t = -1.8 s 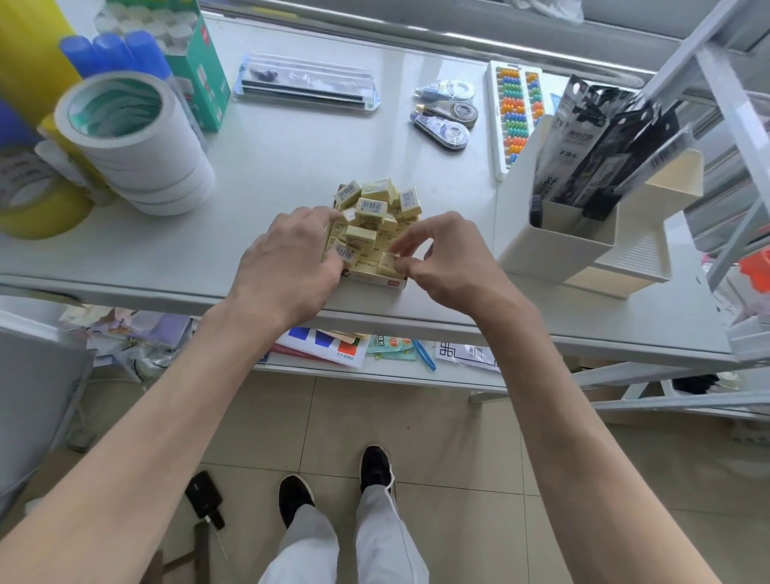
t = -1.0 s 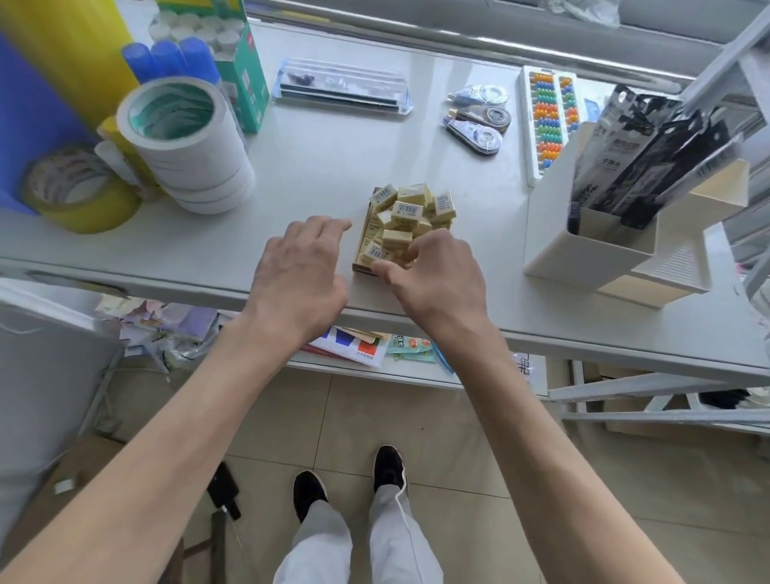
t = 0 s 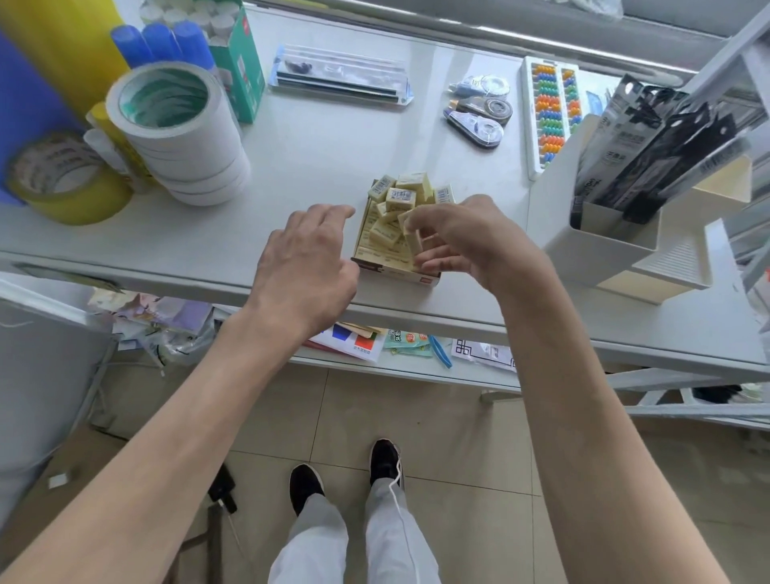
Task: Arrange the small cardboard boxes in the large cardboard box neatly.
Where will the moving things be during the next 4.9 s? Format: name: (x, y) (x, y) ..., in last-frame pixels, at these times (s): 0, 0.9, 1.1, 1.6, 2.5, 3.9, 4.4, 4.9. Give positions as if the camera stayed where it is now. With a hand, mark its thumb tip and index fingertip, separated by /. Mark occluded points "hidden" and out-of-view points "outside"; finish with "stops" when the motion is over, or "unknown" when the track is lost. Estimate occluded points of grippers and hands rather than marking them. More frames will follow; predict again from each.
small yellow cardboard box: (411, 241) (414, 242) (419, 240) (406, 251) (393, 254) stops
small yellow cardboard box: (413, 183) (413, 183) (413, 183) (413, 183) (413, 183) (413, 183) (421, 170) (379, 231)
right hand: (411, 229)/(414, 237) (417, 240)/(422, 240) (428, 244)/(426, 243) (413, 252)/(418, 250) (401, 238)/(398, 242) (421, 182)/(426, 162) (442, 179)/(426, 155) (397, 238)/(384, 221)

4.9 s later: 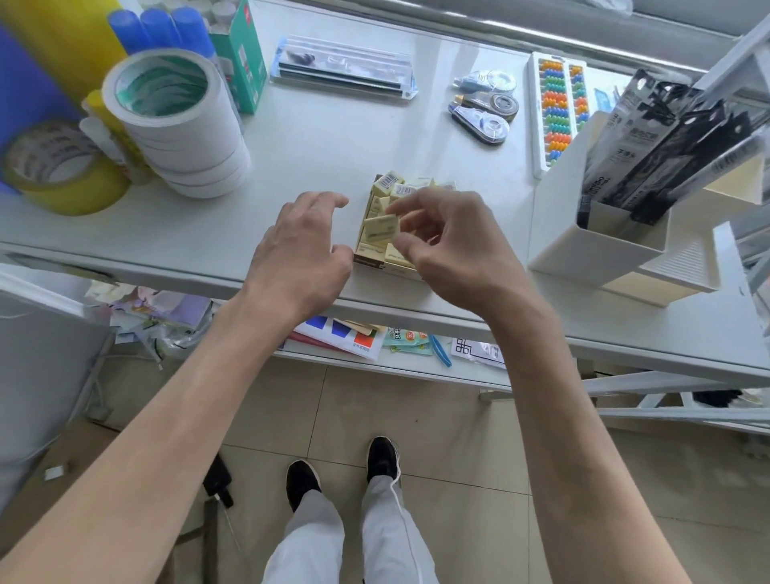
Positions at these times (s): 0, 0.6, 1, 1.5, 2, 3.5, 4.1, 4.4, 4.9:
small yellow cardboard box: (381, 228) (370, 246) (371, 240) (369, 247) (367, 248) (378, 248) stops
small yellow cardboard box: hidden hidden hidden hidden hidden (440, 224) (444, 225) (442, 229) (443, 242)
left hand: (337, 239)/(343, 186) (325, 247)/(332, 197) (333, 248)/(340, 199) (335, 243)/(340, 194) (338, 239)/(340, 190) (365, 235)/(367, 189) (369, 234)/(375, 188) stops
right hand: (400, 234)/(387, 216) (384, 250)/(381, 231) (380, 247)/(381, 224) (378, 250)/(380, 230) (378, 243)/(379, 232) (435, 234)/(451, 210) (436, 221)/(450, 215) (444, 230)/(449, 220) (453, 228)/(454, 232)

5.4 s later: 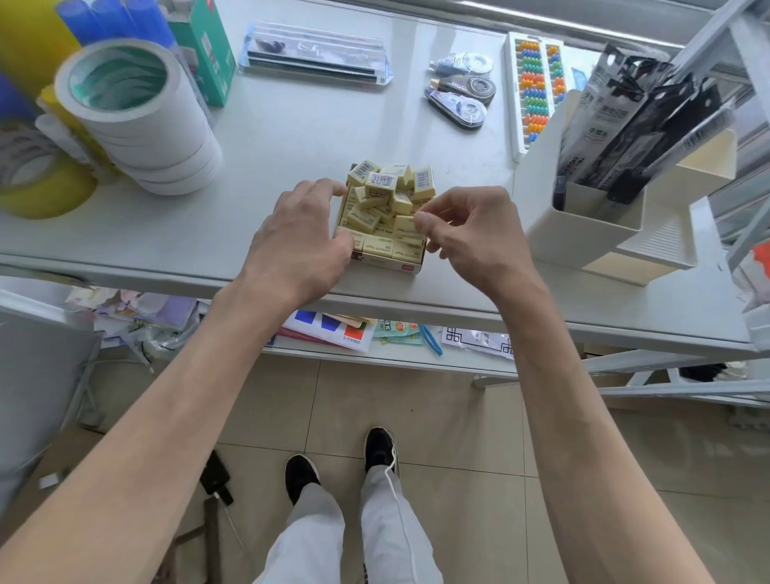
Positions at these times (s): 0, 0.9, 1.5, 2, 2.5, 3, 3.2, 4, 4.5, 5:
small yellow cardboard box: (423, 182) (423, 182) (421, 178) (428, 183) (396, 217) (401, 221) (396, 225) (403, 227) (351, 232) (352, 231)
left hand: (343, 223)/(344, 175) (339, 218)/(339, 169) (335, 216)/(335, 165) (340, 215)/(340, 166) (338, 211)/(343, 163) (337, 214)/(340, 165) (333, 211)/(336, 163) (328, 212)/(330, 162) (316, 208)/(318, 159) (316, 214)/(318, 166)
right hand: (421, 217)/(419, 221) (425, 200)/(433, 201) (417, 173)/(429, 167) (427, 157)/(448, 164) (394, 237)/(396, 213) (408, 239)/(398, 214) (406, 239)/(392, 220) (408, 245)/(408, 221) (359, 249)/(361, 228) (384, 220)/(355, 205)

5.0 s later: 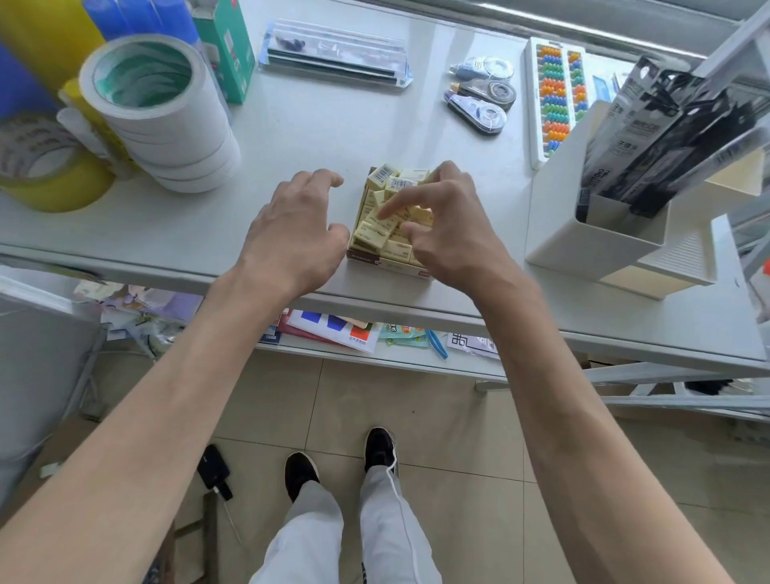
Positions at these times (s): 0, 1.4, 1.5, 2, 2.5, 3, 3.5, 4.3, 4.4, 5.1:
small yellow cardboard box: (380, 222) (399, 230) stops
small yellow cardboard box: hidden hidden hidden hidden hidden (393, 206) (374, 207) (365, 220) stops
left hand: (335, 217)/(339, 169) (338, 216)/(342, 168) (336, 215)/(340, 165) (336, 215)/(340, 165) (332, 221)/(340, 170) (327, 230)/(335, 179) (323, 227)/(329, 176) (316, 225)/(324, 178) (317, 220)/(325, 174) (326, 212)/(333, 168)
right hand: (403, 226)/(374, 209) (448, 214)/(384, 211) (467, 218)/(413, 213) (461, 231)/(421, 228) (365, 238)/(365, 229) (409, 200)/(412, 192) (379, 203)/(384, 205) (373, 214)/(372, 220) (378, 213)/(372, 212) (375, 213)/(378, 214)

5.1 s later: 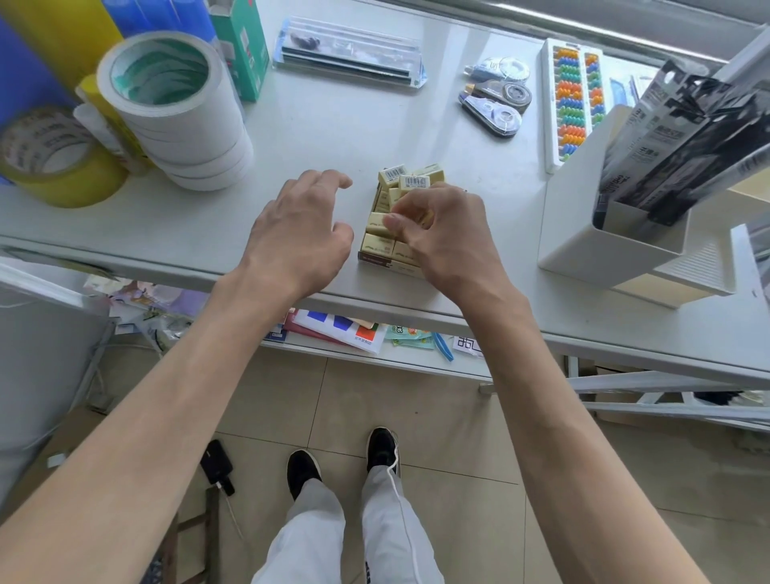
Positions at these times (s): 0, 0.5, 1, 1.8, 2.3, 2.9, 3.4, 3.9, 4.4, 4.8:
small yellow cardboard box: (414, 184) (414, 184) (414, 184) (414, 184) (415, 185) (404, 197) stops
small yellow cardboard box: hidden hidden hidden (435, 209) (435, 209) (435, 209) (443, 205) (393, 229) (386, 239) (386, 239)
left hand: (339, 213)/(347, 169) (346, 211)/(353, 165) (341, 211)/(348, 166) (348, 215)/(355, 170) (354, 208)/(361, 163) (359, 202)/(366, 156) (358, 203)/(365, 157) (356, 204)/(363, 157) (368, 202)/(376, 157) (376, 201)/(384, 156)
right hand: (388, 215)/(391, 216) (384, 216)/(390, 210) (385, 220)/(383, 216) (484, 195)/(453, 192) (410, 193)/(413, 167) (448, 185)/(461, 191) (436, 213)/(451, 203) (392, 241)/(398, 229) (456, 196)/(443, 199) (460, 203)/(456, 208)

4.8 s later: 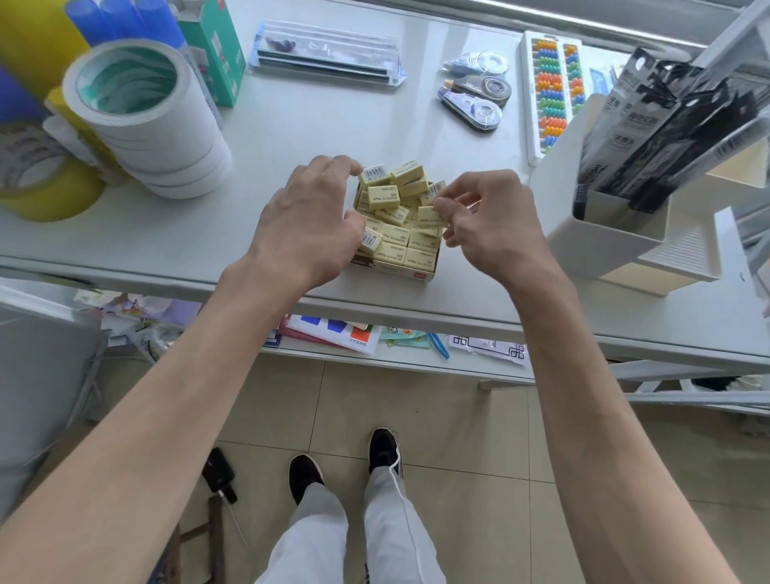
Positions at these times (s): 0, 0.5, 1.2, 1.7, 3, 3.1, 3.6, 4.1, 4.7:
small yellow cardboard box: (383, 196) (383, 196) (383, 196) (383, 196) (383, 196) (383, 196) (384, 193) (387, 202) (391, 212)
small yellow cardboard box: (434, 191) (434, 191) (434, 191) (434, 193) (412, 239) stops
left hand: (354, 201)/(360, 155) (353, 202)/(360, 156) (345, 200)/(350, 151) (345, 201)/(350, 150) (343, 195)/(347, 147) (344, 196)/(347, 149) (333, 197)/(338, 150) (326, 198)/(332, 150) (322, 201)/(340, 152)
right hand: (440, 199)/(436, 204) (435, 200)/(430, 209) (435, 216)/(427, 217) (453, 206)/(435, 172) (406, 196)/(399, 186) (390, 204)/(386, 189) (387, 205)/(394, 186) (375, 205)/(394, 236) (413, 189)/(409, 191)

